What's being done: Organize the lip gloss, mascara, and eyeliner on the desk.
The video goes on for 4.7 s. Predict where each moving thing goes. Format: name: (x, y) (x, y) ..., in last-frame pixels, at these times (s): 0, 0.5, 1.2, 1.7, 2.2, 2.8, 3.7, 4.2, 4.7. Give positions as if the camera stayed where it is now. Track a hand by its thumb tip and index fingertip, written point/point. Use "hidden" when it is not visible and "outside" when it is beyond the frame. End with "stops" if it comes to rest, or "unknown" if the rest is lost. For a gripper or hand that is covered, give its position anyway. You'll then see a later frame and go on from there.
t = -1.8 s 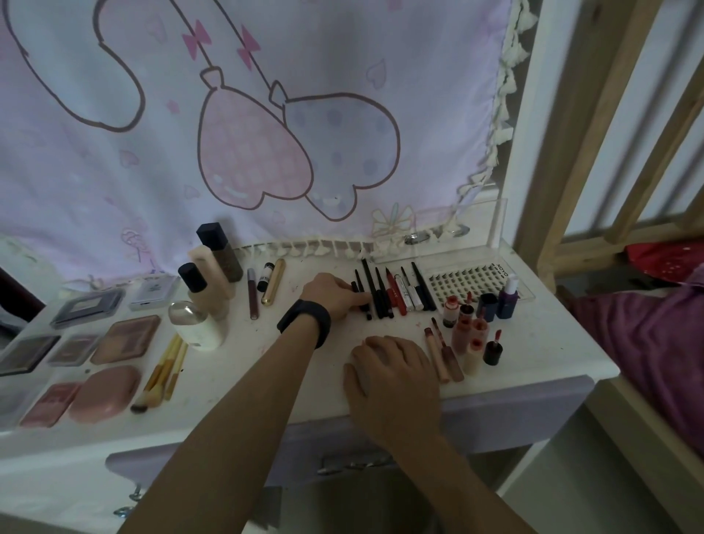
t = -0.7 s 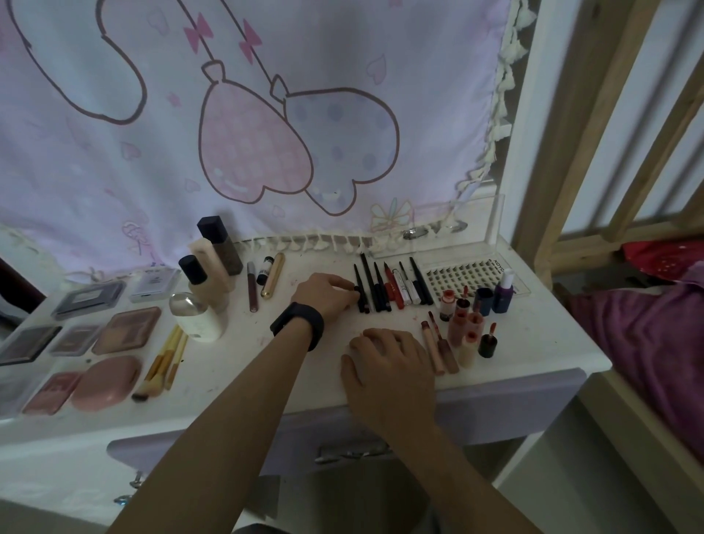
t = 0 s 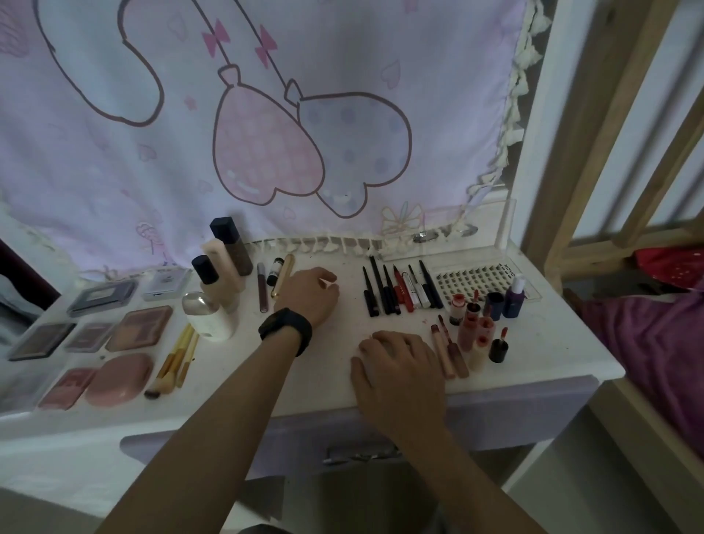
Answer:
gold mascara tube: (283, 275) (292, 280) (312, 341) (281, 360) (297, 387) (317, 343) (309, 333) stops
left hand: (336, 282)/(334, 277) (302, 295)/(294, 288) (281, 332)/(294, 332) (263, 347)/(271, 333) (301, 383)/(314, 361) (302, 317)/(317, 351) (306, 329)/(310, 324) (303, 325)/(310, 324) (301, 322)/(309, 324)
right hand: (361, 358)/(367, 352) (362, 360)/(368, 350) (350, 349)/(364, 324) (347, 353)/(332, 379) (341, 346)/(342, 403) (343, 313)/(357, 353) (354, 315)/(349, 322) (351, 316)/(350, 316) (351, 313)/(349, 322)

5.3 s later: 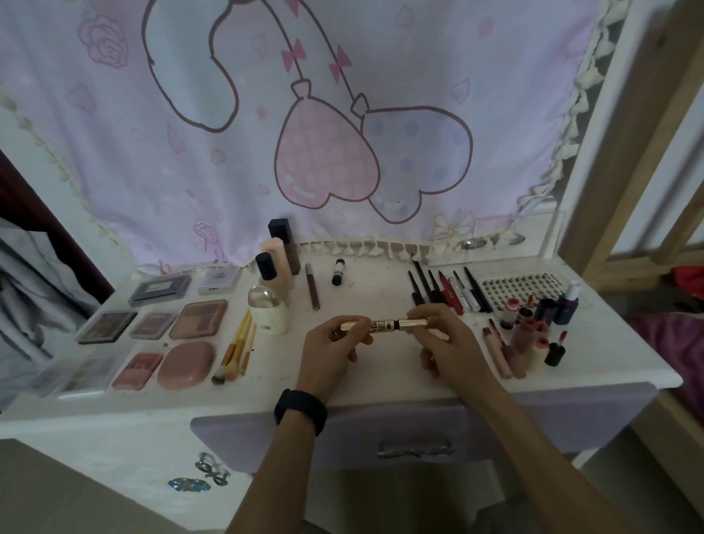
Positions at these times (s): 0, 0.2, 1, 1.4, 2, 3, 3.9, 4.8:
gold mascara tube: (374, 326) (374, 326) (367, 324) (360, 323) (358, 325) (358, 326) (352, 297) (395, 297)
mascara wand with gold cap: hidden hidden (418, 322) (421, 322) (423, 325) (425, 326) (436, 307) (429, 317)
left hand: (361, 319)/(367, 321) (360, 319)/(365, 321) (353, 312)/(362, 325) (347, 310)/(358, 326) (346, 310)/(355, 329) (343, 310)/(353, 329) (347, 309)/(350, 300) (407, 286)/(393, 296)
right hand: (415, 325)/(410, 319) (409, 314)/(408, 311) (421, 320)/(412, 317) (427, 320)/(416, 316) (430, 320)/(420, 317) (441, 317)/(426, 317) (437, 315)/(444, 310) (436, 315)/(440, 307)

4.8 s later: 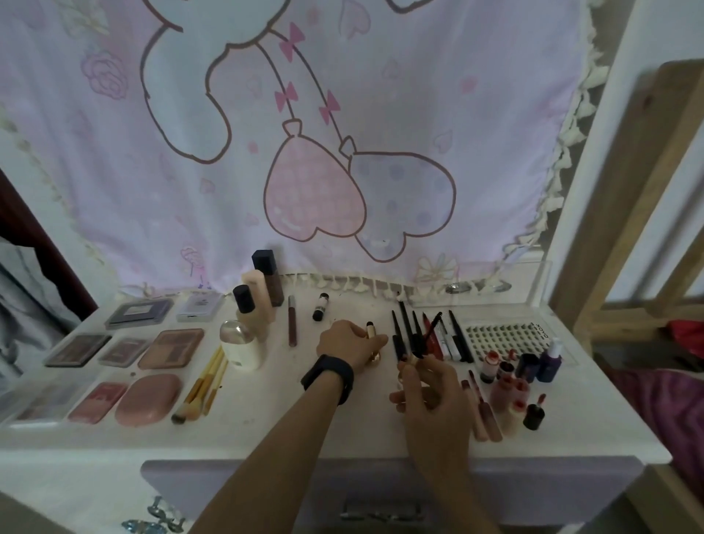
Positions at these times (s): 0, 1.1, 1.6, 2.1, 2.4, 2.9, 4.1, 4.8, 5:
mascara wand with gold cap: (403, 367) (389, 344) stops
small white lip tint bottle: (321, 306) (321, 306) (321, 306) (321, 306) (321, 306) (321, 306) (328, 336) (364, 390) (368, 387)
left hand: (386, 330)/(371, 339) (382, 332)/(366, 326) (389, 338)/(372, 328) (393, 339)/(378, 328) (392, 340)/(376, 332) (388, 337)/(384, 333) (327, 341)/(315, 321) (355, 380)/(351, 385) (352, 370)/(354, 389)
right hand: (409, 366)/(414, 357) (397, 384)/(399, 375) (396, 415)/(399, 405) (397, 417)/(399, 406) (396, 416)/(398, 405) (396, 418)/(399, 406) (387, 420)/(392, 409) (380, 370)/(378, 411) (382, 368)/(384, 413)

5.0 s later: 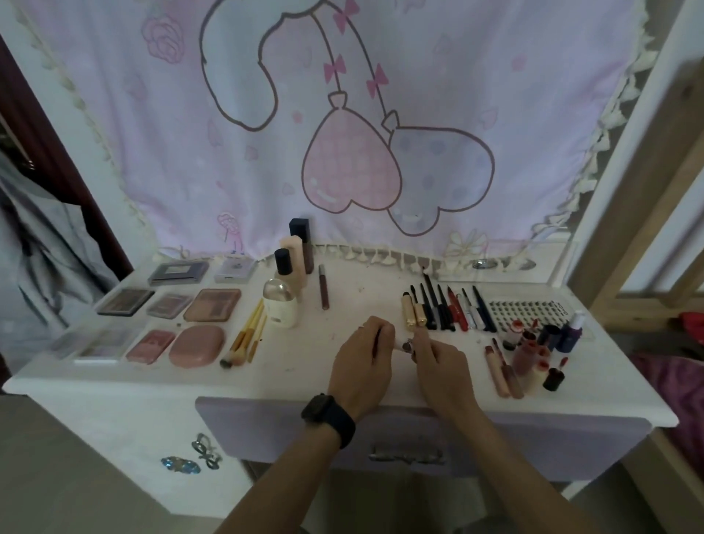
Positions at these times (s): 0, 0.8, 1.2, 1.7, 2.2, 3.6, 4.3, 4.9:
small white lip tint bottle: (400, 346) (404, 340) (402, 340) (403, 341) (401, 339) (371, 313) (555, 297) (583, 336)
black lip tint cap with applicator: hidden hidden hidden hidden hidden (428, 331) (675, 369) (623, 355)
left hand: (389, 328)/(390, 344) (389, 332)/(395, 332) (385, 330)/(393, 330) (385, 330)/(392, 331) (382, 329)/(392, 332) (368, 317)/(367, 316) (570, 303)/(557, 292) (588, 340)/(576, 328)
right hand: (415, 328)/(416, 368) (418, 334)/(409, 341) (419, 331)/(411, 336) (416, 349)/(415, 331) (414, 343)/(416, 322) (425, 332)/(434, 328) (659, 379)/(670, 373) (618, 358)/(618, 356)

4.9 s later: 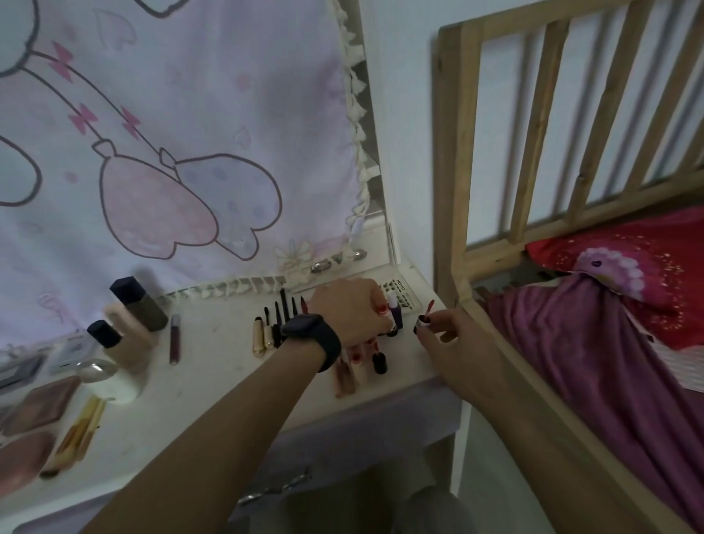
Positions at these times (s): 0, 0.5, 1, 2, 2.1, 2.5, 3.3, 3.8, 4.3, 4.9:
small white lip tint bottle: (387, 316) hidden hidden (384, 332) stops
black lip tint cap with applicator: (424, 322) (408, 332) (408, 332) (402, 333) stops
slim dark red lip gloss tube: (175, 341) (175, 341) (175, 341) (175, 341) (175, 341) (175, 341) (169, 331) (197, 366) (218, 387) (222, 381)
left hand: (392, 319)/(381, 311) (397, 324)/(384, 316) (392, 327)/(381, 319) (310, 254)/(330, 275) (270, 269)/(298, 286) (156, 359)/(179, 369) (196, 348)/(191, 340) (168, 392)/(175, 385) (194, 407)/(199, 383) (199, 383)/(210, 381)
right hand: (420, 326)/(424, 322) (408, 333)/(413, 327) (404, 331)/(407, 326) (409, 344)/(410, 322) (378, 348)/(377, 328) (235, 400)/(232, 384) (212, 403)/(222, 393) (223, 404)/(227, 390) (225, 371)/(222, 387) (230, 363)/(230, 364)

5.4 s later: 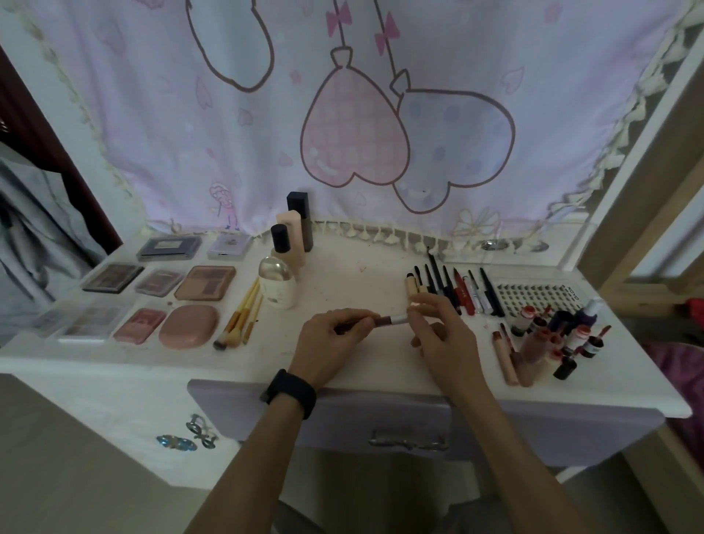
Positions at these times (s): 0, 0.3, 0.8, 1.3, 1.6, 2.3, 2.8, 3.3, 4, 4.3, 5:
slim dark red lip gloss tube: (377, 323) (380, 322) (380, 323) (381, 322) (381, 322) (377, 323) (377, 325) (370, 317) (356, 297) (416, 337) (459, 355)
lip gloss wand with silver cap: hidden hidden hidden hidden hidden (413, 318) (441, 314) (449, 315) (461, 348) (504, 377) (487, 366)
left hand: (370, 319)/(379, 313) (372, 319)/(381, 313) (372, 320)/(380, 314) (370, 319)/(377, 313) (368, 319)/(376, 313) (367, 314)/(377, 315) (365, 307)/(375, 334) (356, 304)/(370, 327) (341, 302)/(353, 300) (424, 329)/(418, 326) (473, 343)/(457, 346)
right hand: (410, 312)/(409, 303) (411, 320)/(407, 313) (410, 314)/(411, 302) (403, 311)/(409, 300) (407, 319)/(407, 312) (416, 307)/(412, 313) (454, 308)/(441, 307) (469, 310)/(456, 308) (463, 360)/(471, 358) (500, 394)/(507, 389) (473, 378)/(490, 383)

